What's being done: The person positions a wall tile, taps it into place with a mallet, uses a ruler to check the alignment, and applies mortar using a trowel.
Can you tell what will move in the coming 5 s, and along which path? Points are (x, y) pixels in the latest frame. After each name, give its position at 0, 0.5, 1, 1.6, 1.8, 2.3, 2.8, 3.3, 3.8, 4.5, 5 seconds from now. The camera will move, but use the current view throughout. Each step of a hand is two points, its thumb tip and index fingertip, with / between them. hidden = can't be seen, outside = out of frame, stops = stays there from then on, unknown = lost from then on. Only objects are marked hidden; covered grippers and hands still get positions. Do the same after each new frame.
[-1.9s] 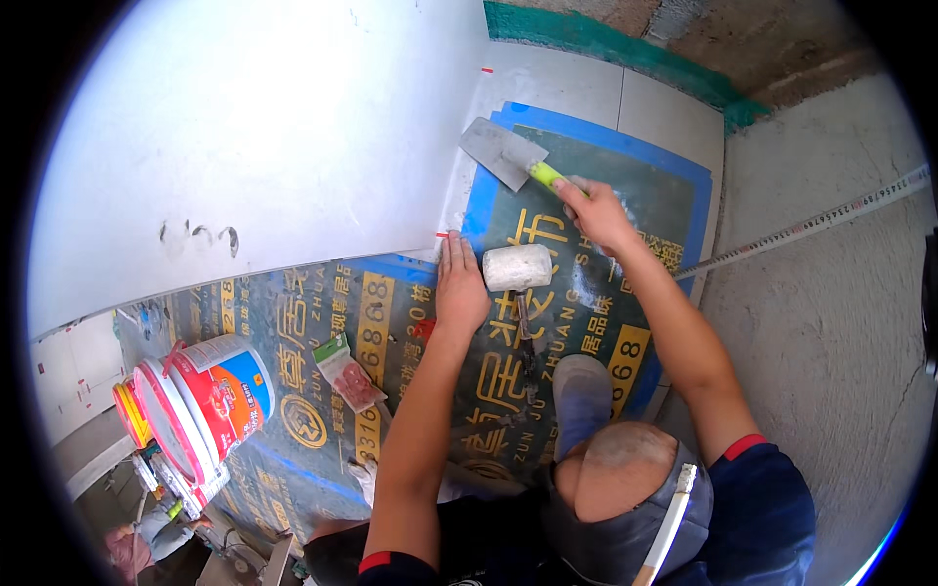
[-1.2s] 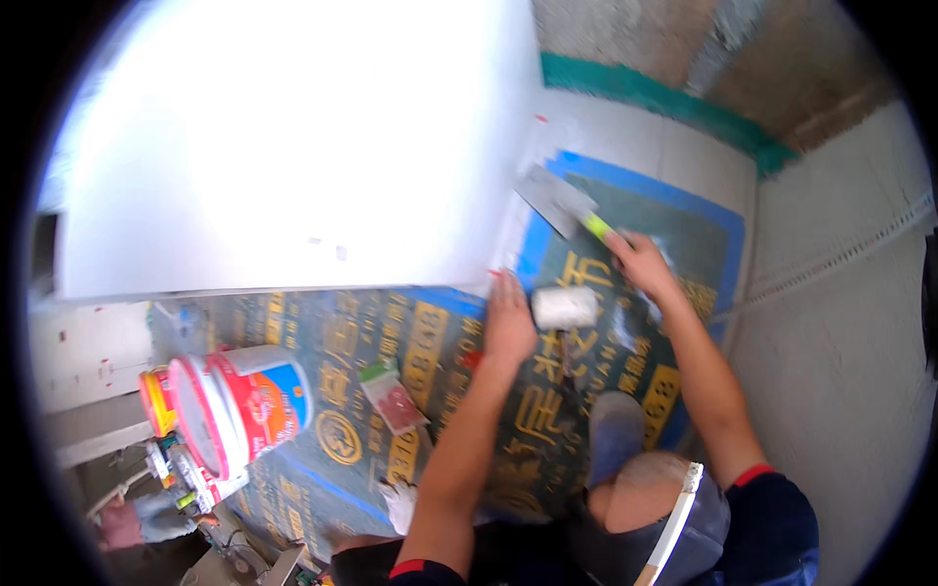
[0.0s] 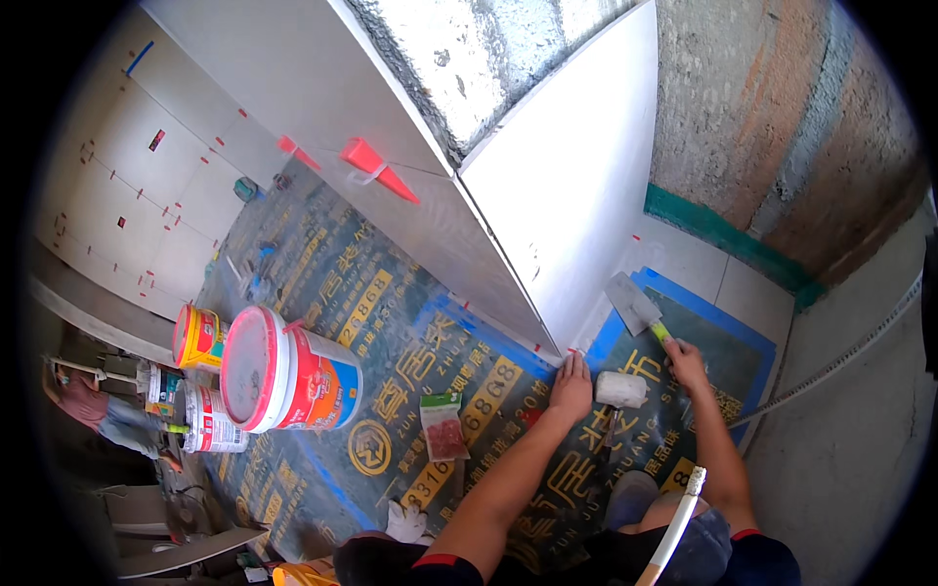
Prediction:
steel trowel with green handle: (646, 315) (648, 314) (698, 333) stops
white-headed rubber mallet: (616, 410) (616, 410) (616, 410) (631, 396) (661, 350) (634, 295) (659, 238) (688, 182) (711, 178) (712, 178) (685, 248)
left hand: (582, 389)/(581, 359) (580, 388)/(579, 354) (551, 366)/(548, 359) (556, 256)/(458, 211) (567, 261)/(446, 204) (547, 271)/(469, 247) (538, 279)/(444, 236) (535, 279)/(441, 232) (553, 271)/(459, 223) (571, 274)/(484, 220) (529, 283)/(452, 245)
right hand: (668, 338)/(664, 349) (669, 342)/(666, 351) (727, 357)/(738, 350) (633, 410)/(624, 430) (655, 362)/(640, 377) (626, 297)/(612, 310) (659, 242)/(643, 259) (682, 192)/(665, 212) (699, 187)/(681, 205) (702, 192)/(687, 217) (679, 252)/(660, 261)

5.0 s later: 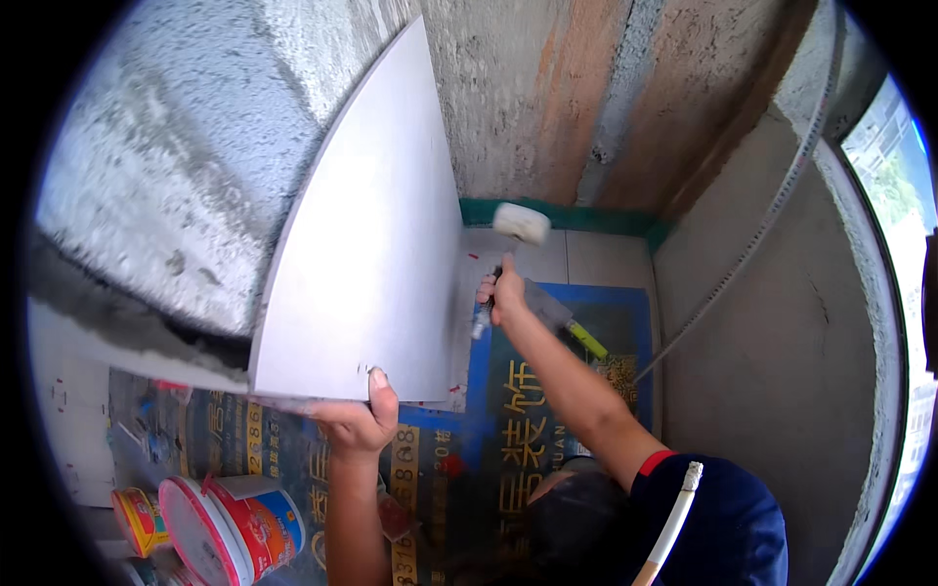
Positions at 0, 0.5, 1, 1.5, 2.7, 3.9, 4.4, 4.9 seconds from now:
steel trowel with green handle: (564, 319) (564, 319) (564, 319) (564, 319) (564, 319) (498, 350) stops
white-headed rubber mallet: (510, 251) (493, 264) (491, 313) (476, 355) (514, 410) (521, 481) stops
left hand: (368, 382)/(280, 397) (364, 384)/(270, 387) (377, 362)/(258, 392) (393, 359)/(275, 376) (379, 367)/(274, 371) (497, 399)/(466, 379) (496, 393)/(462, 380) (498, 400)/(462, 390)
right hand: (506, 256)/(490, 273) (491, 270)/(478, 290) (493, 319)/(483, 344) (482, 356)/(479, 382) (519, 430)/(537, 444) (500, 365)/(514, 359) (497, 356)/(513, 352) (494, 349)/(509, 352)

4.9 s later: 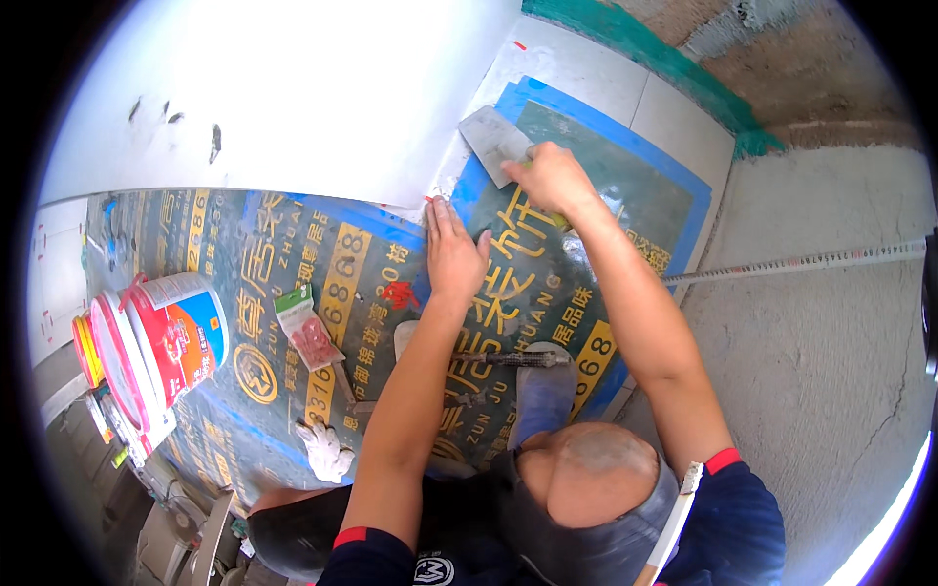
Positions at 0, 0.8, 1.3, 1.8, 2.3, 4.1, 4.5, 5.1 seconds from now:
steel trowel with green handle: (511, 161) (510, 164) (545, 118) (549, 122) (510, 143) (517, 124) (516, 118) (547, 174)
left hand: (489, 233)/(448, 204) (487, 241)/(446, 207) (477, 234)/(450, 200) (538, 81)/(533, 35) unknown
right hand: (509, 166)/(527, 177) (505, 174)/(528, 184) (536, 135)/(534, 147) (533, 136)/(540, 140) (486, 168)/(490, 168) (519, 54)/(519, 56) (513, 46)/(513, 49) (569, 195)/(563, 222)

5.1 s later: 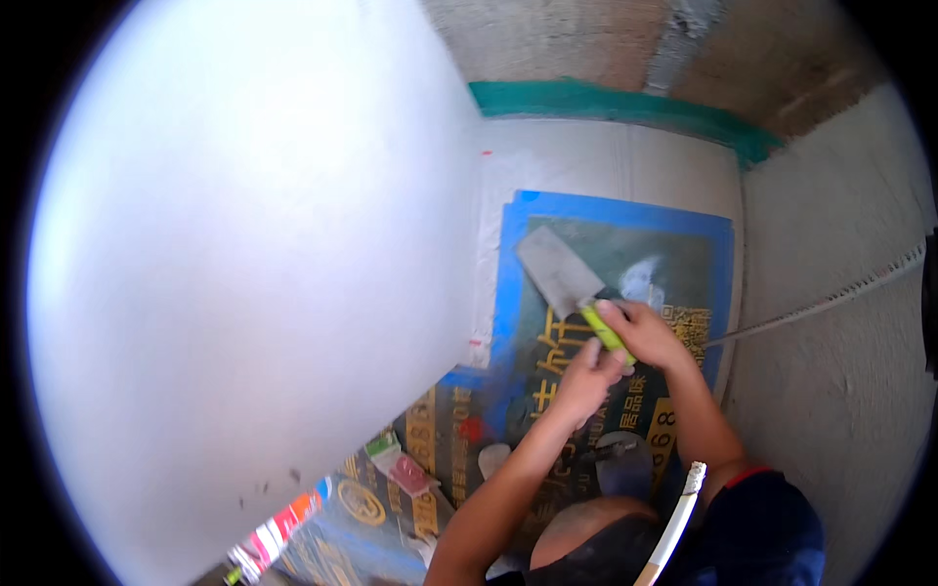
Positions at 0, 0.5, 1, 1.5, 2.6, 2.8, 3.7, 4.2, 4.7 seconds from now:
steel trowel with green handle: (575, 293) (596, 307) stops
white-headed rubber mallet: (525, 461) (525, 461) (548, 408) (516, 338) (526, 429) (522, 446) stops
left hand: (618, 355)/(619, 350) (435, 374)/(413, 377) (438, 374)/(412, 376) (432, 373)/(413, 381) (433, 382)/(416, 388) (410, 388)/(374, 414) (389, 394)/(337, 399) stops
right hand: (601, 303)/(604, 322) (571, 414)/(574, 388) (562, 418)/(567, 426) (514, 320)/(508, 348) (527, 422)/(546, 442) (520, 400)/(536, 397) (485, 325)/(490, 314) (494, 324)/(492, 316) (491, 319)/(490, 312)

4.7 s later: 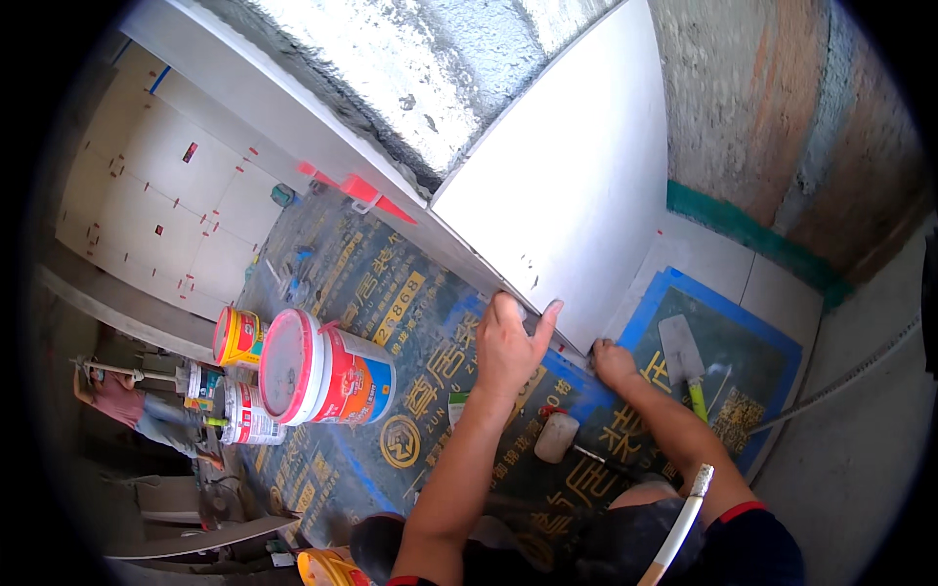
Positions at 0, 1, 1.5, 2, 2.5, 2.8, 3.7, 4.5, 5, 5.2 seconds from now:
white-headed rubber mallet: (579, 450) (579, 450) (579, 450) (579, 450) (579, 450) (579, 450) (579, 450) (582, 448) (641, 365) (626, 342)
left hand: (560, 307)/(522, 297) (564, 305)/(524, 301) (560, 305)/(523, 299) (658, 288)/(649, 285) (662, 151)/(664, 132) (663, 140)/(663, 130) (688, 237)/(689, 209) (575, 335)/(535, 306) (574, 324)/(533, 315) (577, 323)/(539, 318)
right hand: (601, 354)/(602, 349) (602, 356)/(603, 351) (603, 353)/(604, 349) (669, 247)/(671, 243) (656, 238)/(659, 239) (659, 237)/(660, 239) (665, 239)/(667, 234) (597, 464)/(612, 463) (647, 359)/(628, 378) (637, 341)/(620, 361)

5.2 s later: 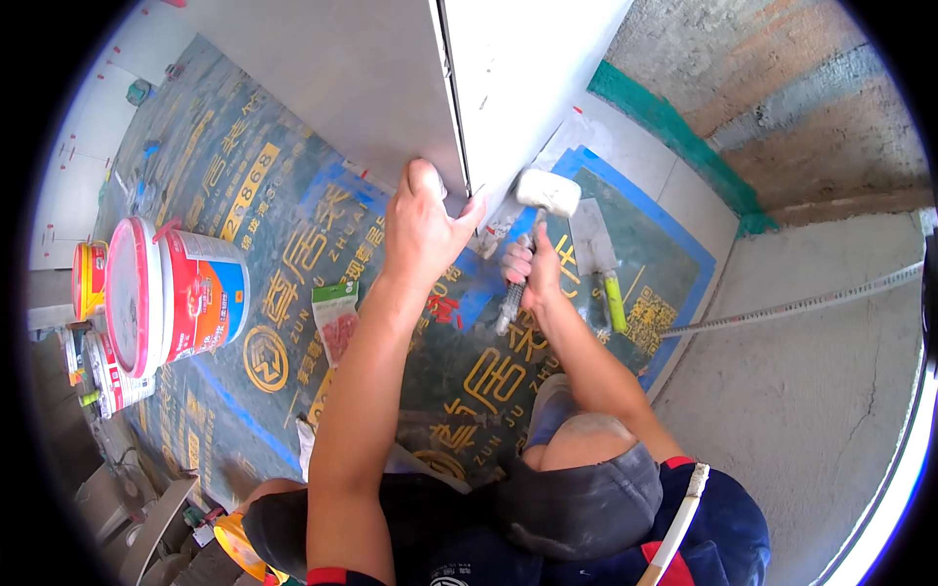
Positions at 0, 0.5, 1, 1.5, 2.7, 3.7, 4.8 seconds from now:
white-headed rubber mallet: (536, 223) (542, 209) (562, 182) (556, 232) (520, 239) (559, 194) (564, 164)
left hand: (489, 192)/(439, 183) (487, 195)/(447, 179) (476, 195)/(439, 172) (481, 204)/(442, 181) (485, 201)/(452, 190) (488, 165)/(448, 173) (489, 168)/(450, 169)
right hand: (546, 223)/(526, 245) (548, 206)/(531, 226) (566, 175)/(545, 193) (564, 235)/(549, 262) (526, 246)/(505, 276) (564, 209)/(530, 246) (570, 169)/(542, 206)

